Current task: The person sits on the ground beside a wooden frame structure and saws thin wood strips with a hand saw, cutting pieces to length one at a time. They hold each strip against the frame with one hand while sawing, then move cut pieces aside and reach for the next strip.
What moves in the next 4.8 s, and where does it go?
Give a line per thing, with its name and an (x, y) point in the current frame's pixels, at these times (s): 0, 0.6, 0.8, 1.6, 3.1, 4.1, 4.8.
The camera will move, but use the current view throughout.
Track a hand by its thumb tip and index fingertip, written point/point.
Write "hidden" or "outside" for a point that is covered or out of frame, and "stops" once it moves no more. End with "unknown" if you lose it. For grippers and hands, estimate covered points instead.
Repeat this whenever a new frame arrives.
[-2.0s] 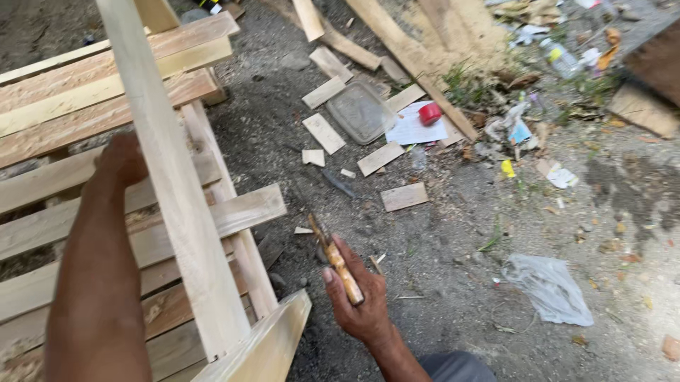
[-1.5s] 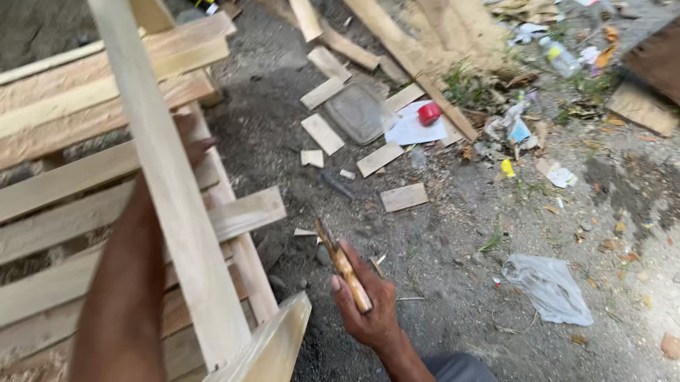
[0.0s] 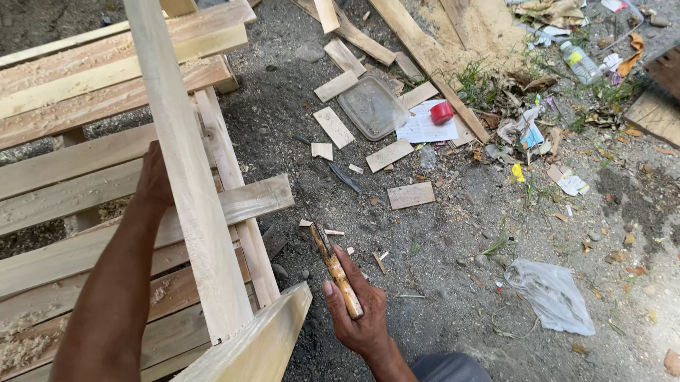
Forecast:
hand saw with wooden handle: (325, 250) (341, 207) (346, 204) (336, 186) (326, 175) (320, 155) (338, 208)
pale grayish wood strip: (85, 194) (122, 196) (133, 197) (133, 195) (133, 199) (127, 196) (121, 196)
left hand: (199, 173)/(191, 153) (308, 163)/(287, 134) (305, 137)/(297, 137) (305, 130)/(292, 146) stops
right hand: (331, 285)/(341, 249) (358, 273)/(369, 240) (364, 272)/(374, 241) (361, 252)/(369, 223) (348, 240)/(353, 213) (341, 217)/(349, 191) (353, 258)/(361, 230)

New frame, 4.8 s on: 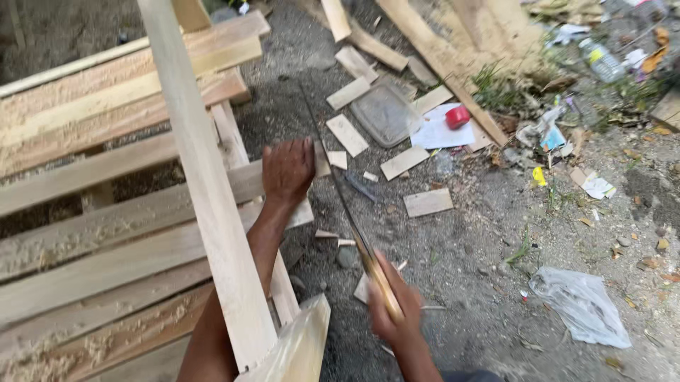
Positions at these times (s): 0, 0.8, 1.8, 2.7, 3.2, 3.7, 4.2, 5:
hand saw with wooden handle: (352, 221) (373, 261) (359, 230) (358, 242) (349, 229) (345, 221) (341, 222) (341, 185)
pale grayish wood strip: (138, 216) (132, 211) (122, 211) (133, 207) (134, 206) stops
right hand: (369, 273)/(376, 243) (404, 300)/(404, 271) (385, 280)/(389, 252) (387, 304)/(389, 273) (374, 291)/(381, 262) (373, 283)/(379, 257) (367, 285)/(373, 257) (355, 226)/(360, 206)

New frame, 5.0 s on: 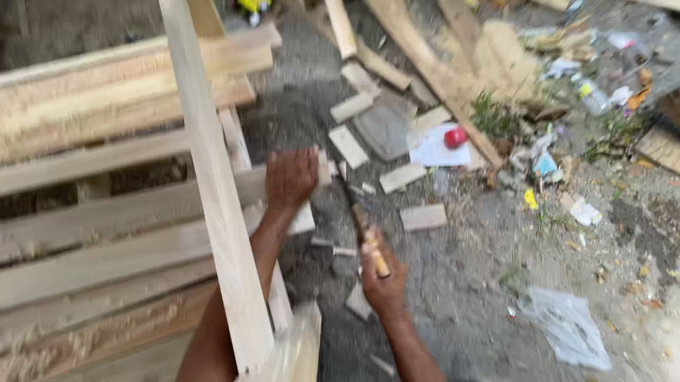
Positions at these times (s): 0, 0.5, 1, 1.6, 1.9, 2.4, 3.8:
hand saw with wooden handle: (352, 202) (411, 229) (408, 222) (400, 226) (379, 227) (382, 225) (386, 303)
pale grayish wood strip: (143, 210) (125, 219) (125, 217) (111, 211) (95, 212) (86, 217) (121, 181)
left hand: (315, 151)/(307, 165) (316, 186)/(291, 155) (301, 183)/(277, 150) (227, 189)/(215, 162) (206, 189)/(189, 167) (224, 188)/(202, 164) (246, 313)/(241, 290)
right hand: (364, 244)/(369, 224) (401, 277)/(426, 255) (403, 280)/(423, 255) (395, 291)/(413, 266) (373, 286)/(391, 260) (378, 288)/(396, 263) outside/(412, 345)

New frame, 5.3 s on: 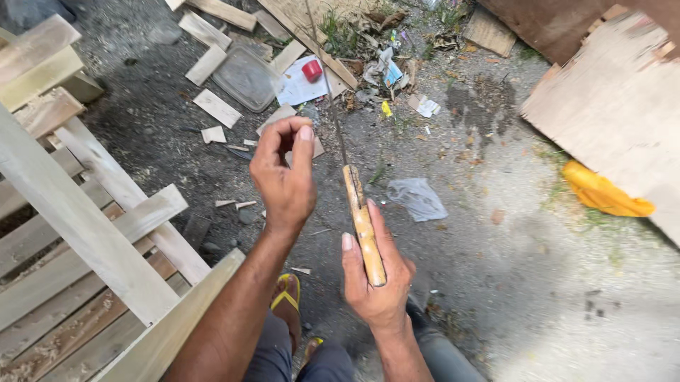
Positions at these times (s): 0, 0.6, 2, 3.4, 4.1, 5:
hand saw with wooden handle: (344, 159) outside hidden hidden hidden outside
pinkish wood strip: (34, 48) (34, 48) (34, 48) (34, 48) (34, 48) outside
left hand: (304, 136)/(305, 133) (256, 62)/(244, 68) unknown
right hand: (351, 241)/(374, 205) (383, 2)/outside unknown

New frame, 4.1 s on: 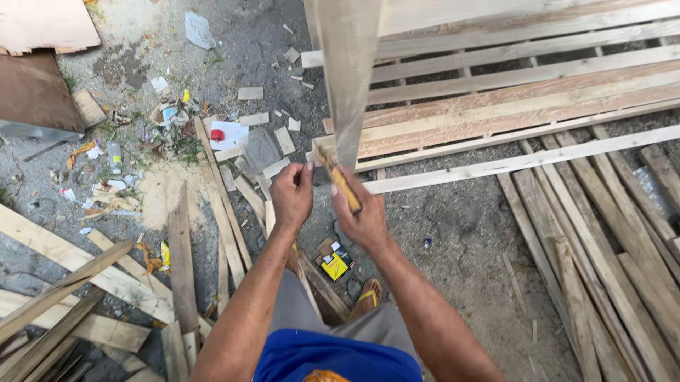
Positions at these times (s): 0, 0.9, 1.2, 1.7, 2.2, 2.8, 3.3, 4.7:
hand saw with wooden handle: (327, 164) (326, 154) (326, 168) (319, 165) (315, 167) (313, 161) (315, 167) (314, 171)
pinkish wood strip: (499, 115) (426, 122) (406, 140) (408, 136) (408, 135) (419, 132) stops
left hand: (309, 163)/(306, 173) (309, 148)/(300, 150) (313, 142)/(310, 147) stops
right hand: (337, 190)/(342, 166) (335, 181)/(340, 165) (331, 191)/(335, 178) (322, 182)/(326, 173) (318, 186)/(322, 176) (317, 184)/(321, 175) (319, 189)/(324, 178) (315, 189)/(320, 178)

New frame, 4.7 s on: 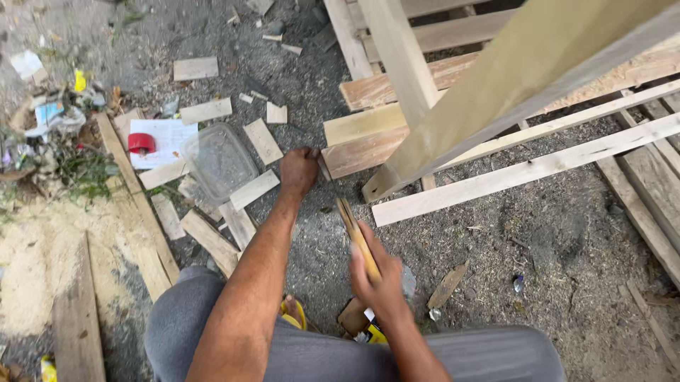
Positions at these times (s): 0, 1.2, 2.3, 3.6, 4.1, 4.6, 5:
hand saw with wooden handle: (343, 208) (362, 246) (335, 183) (355, 241) (371, 162) (363, 182) (376, 172)
pinkish wood strip: (590, 88) (579, 94) (549, 104) (533, 116) (549, 102) (563, 104) (564, 98)
left hand: (320, 145)/(316, 152) (318, 147)/(313, 154) (322, 163)/(317, 166) (286, 166)/(274, 158) (330, 152)/(325, 159) (333, 154)/(332, 150) (330, 155)/(339, 157)
right hand: (352, 249)/(357, 220) (376, 284)/(383, 255) (348, 230)/(352, 205) (367, 277)/(372, 250) (378, 207)/(386, 180) (371, 221)/(381, 187) (381, 217)/(394, 184)

